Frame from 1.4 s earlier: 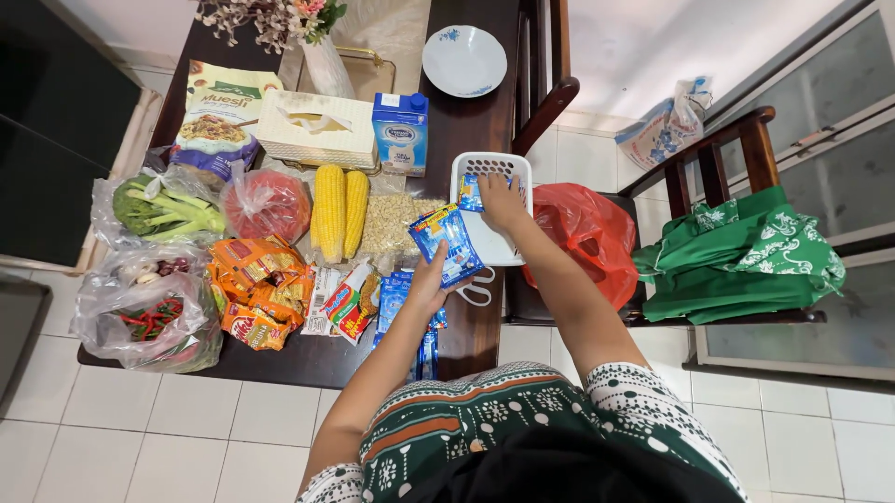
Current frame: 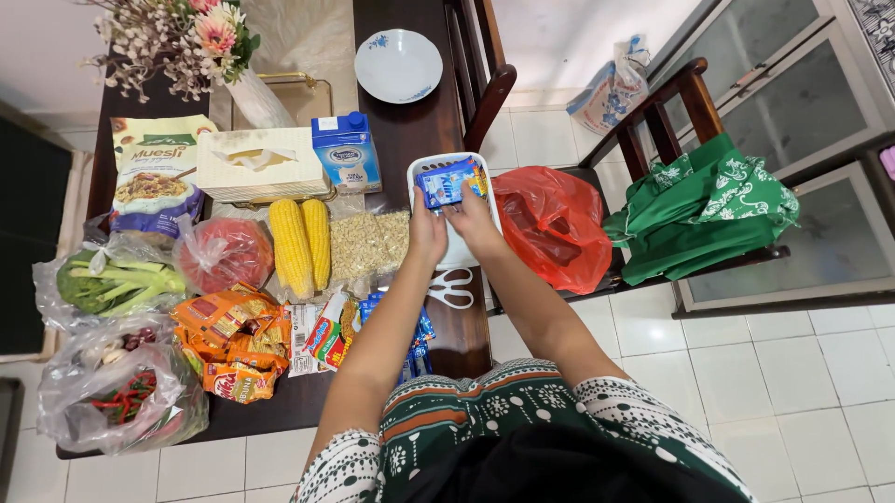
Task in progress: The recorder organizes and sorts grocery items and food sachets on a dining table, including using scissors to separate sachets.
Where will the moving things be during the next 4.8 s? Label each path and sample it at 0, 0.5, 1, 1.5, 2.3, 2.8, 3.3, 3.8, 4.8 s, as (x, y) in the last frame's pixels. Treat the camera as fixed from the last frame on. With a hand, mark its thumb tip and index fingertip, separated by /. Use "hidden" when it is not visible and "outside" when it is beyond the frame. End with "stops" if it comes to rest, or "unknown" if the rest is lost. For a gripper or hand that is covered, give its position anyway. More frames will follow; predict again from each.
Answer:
stack of blue sachets: (449, 183) (448, 188) (444, 185) (445, 193) (449, 200) (426, 301) stops
strip of blue sachets: (376, 310) (376, 310) (376, 310) (376, 310) (376, 310) (376, 310) (387, 340) (394, 328) (421, 416)
left hand: (413, 188)/(433, 180) (401, 189)/(433, 174) (406, 198)/(438, 194) (398, 200)/(433, 208) (403, 198)/(440, 202) (404, 218)/(420, 204) (390, 313)/(377, 294) (385, 335)/(389, 327) (392, 384)/(406, 367)
right hand: (466, 181)/(456, 179) (470, 213)/(484, 181) (465, 221)/(464, 171) (472, 211)/(466, 162) (459, 224)/(471, 171) (469, 243)/(502, 210) (408, 334)/(427, 325) (419, 330)/(429, 316) (426, 351)/(436, 332)

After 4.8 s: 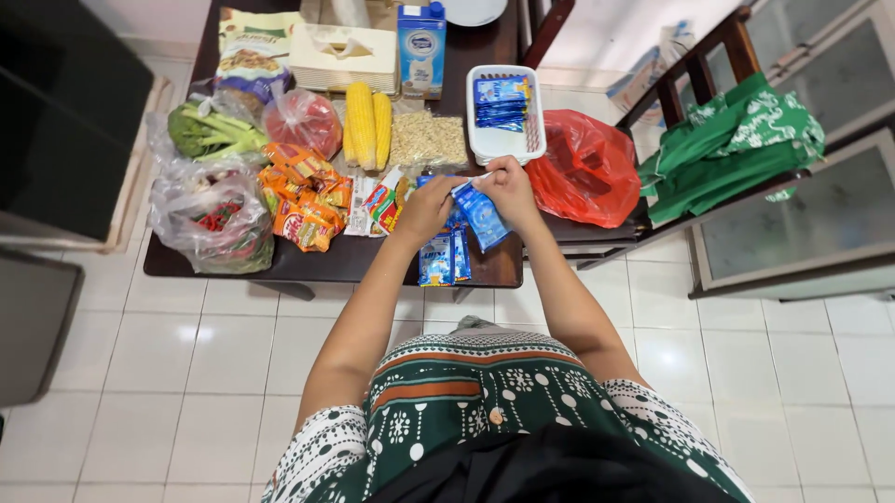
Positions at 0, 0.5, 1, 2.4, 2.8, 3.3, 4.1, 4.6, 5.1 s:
strip of blue sachets: (477, 214) (450, 227) (458, 224) (467, 208) (474, 199) (464, 199) (456, 184) (461, 198) (461, 211)
left hand: (450, 197)/(463, 179) (467, 214)/(466, 206) (470, 203)/(454, 211) (479, 185)/(471, 184) (478, 169)/(474, 170) (463, 171)/(461, 174) (440, 158)/(441, 155) (457, 170)/(454, 170) (466, 185)/(459, 182)
right hand: (475, 183)/(483, 171) (479, 216)/(475, 211) (474, 200)/(471, 206) (480, 177)/(481, 184) (478, 168)/(477, 174) (470, 161)/(465, 164) (472, 160)/(467, 161) (464, 164)/(455, 144) (473, 180)/(470, 178)

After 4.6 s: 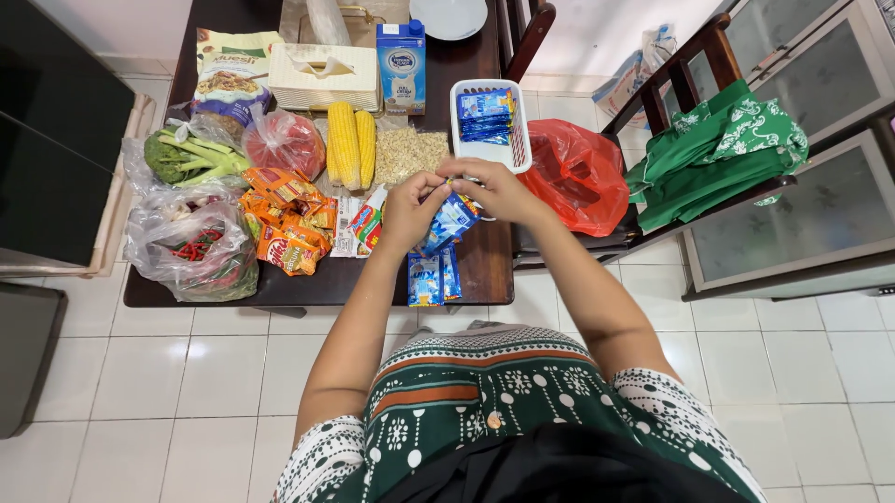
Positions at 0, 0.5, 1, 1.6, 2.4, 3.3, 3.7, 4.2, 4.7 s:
strip of blue sachets: (449, 219) (448, 232) (462, 233) (455, 240) (452, 228) (444, 223) stops
left hand: (449, 189)/(446, 188) (456, 206)/(450, 202) (462, 205)/(460, 202) (461, 228)/(453, 219) (464, 237)/(458, 222) (458, 215)/(455, 214) (453, 239)/(446, 228) (458, 232)/(455, 230) (457, 208)/(459, 208)
right hand: (454, 185)/(446, 164) (463, 202)/(461, 199) (465, 203)/(466, 204) (469, 228)/(469, 223) (471, 231)/(472, 221) (462, 210)/(465, 211) (467, 241)/(468, 230) (464, 231)/(463, 228) (463, 208)/(463, 209)

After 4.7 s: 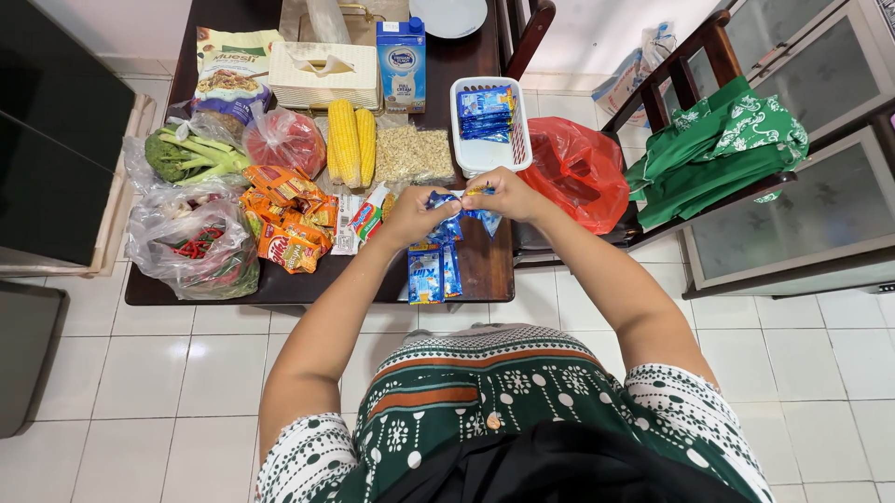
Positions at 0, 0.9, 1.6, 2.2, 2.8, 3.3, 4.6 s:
strip of blue sachets: (445, 221) (408, 213) (432, 201) (433, 224) (444, 237) (441, 236) (440, 231)
blue sachet with yellow edge: hidden (507, 203) (476, 234) stops
left hand: (459, 207)/(461, 207) (420, 201)/(419, 198) (444, 182)/(439, 164) (442, 219)/(446, 204) (456, 216)/(439, 221) (454, 237)/(452, 224) (458, 243)/(441, 226)
right hand: (465, 207)/(465, 209) (484, 189)/(481, 187) (437, 213)/(435, 184) (467, 193)/(495, 146) (458, 215)/(458, 216) (462, 224)/(464, 217) (469, 242)/(473, 232)

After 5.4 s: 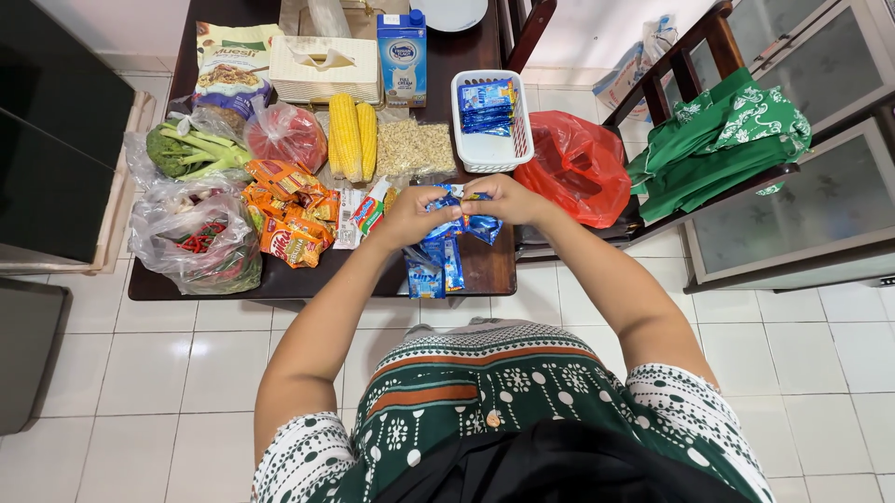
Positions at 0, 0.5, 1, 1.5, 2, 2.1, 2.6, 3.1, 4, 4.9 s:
strip of blue sachets: (438, 229) (440, 225) (434, 228) (435, 226) (433, 224) (431, 225) (421, 220) (408, 201) (413, 234) (428, 238)
blue sachet with yellow edge: hidden hidden hidden hidden hidden hidden (490, 190) (483, 209) (479, 218) hidden
left hand: (459, 213)/(458, 210) (453, 200)/(454, 202) (455, 235)/(443, 220) (456, 209)/(452, 207) (451, 228)/(441, 212) (453, 231)/(441, 217) (434, 194)/(431, 190) (414, 178)/(412, 178) (434, 211)/(440, 201) (441, 203)/(440, 204)
right hand: (464, 213)/(468, 218) (457, 197)/(460, 206) (470, 232)/(474, 218) (460, 212)/(463, 210) (463, 216)/(467, 207) (467, 227)/(469, 211) (471, 186)/(475, 182) (491, 189)/(499, 186) (464, 186)/(490, 145) (446, 201)/(445, 204)

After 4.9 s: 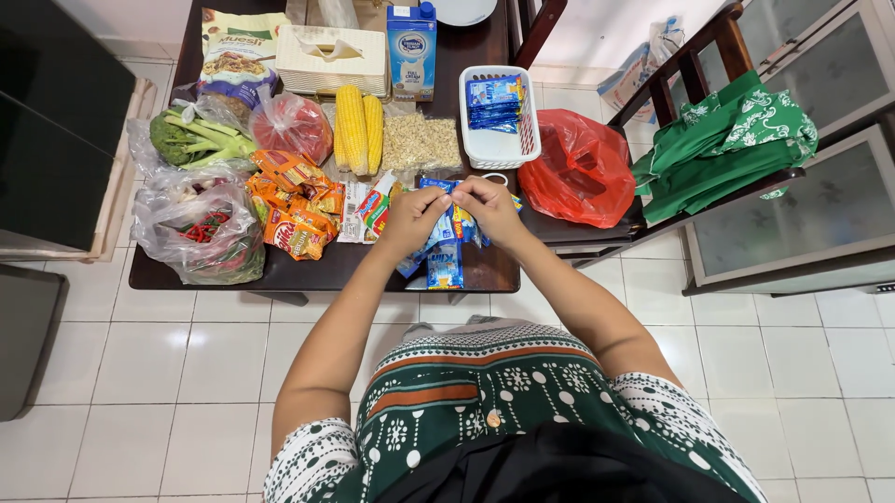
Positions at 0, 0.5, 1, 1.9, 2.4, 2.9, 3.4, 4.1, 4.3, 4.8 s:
strip of blue sachets: (435, 235) (433, 231) (434, 232) (429, 235) (428, 233) (423, 236) (421, 233) (402, 233) (399, 229) (415, 229)
blue sachet with yellow edge: hidden hidden hidden hidden hidden hidden hidden (513, 190) (507, 195) (489, 207)
left hand: (449, 200)/(447, 201) (453, 218)/(447, 209) (450, 191)/(447, 193) (456, 208)/(454, 207) (455, 236)/(424, 222) (454, 215)/(453, 212) (453, 239)/(442, 224) (415, 197)/(413, 194) (394, 184)/(399, 182) (418, 186)/(422, 182)
right hand: (454, 198)/(453, 201) (459, 215)/(460, 212) (458, 189)/(456, 197) (462, 211)/(462, 213) (470, 236)/(475, 226) (462, 219)/(461, 219) (470, 238)/(468, 226) (493, 173)/(493, 170) (509, 171)/(505, 173) (491, 211)/(526, 190)

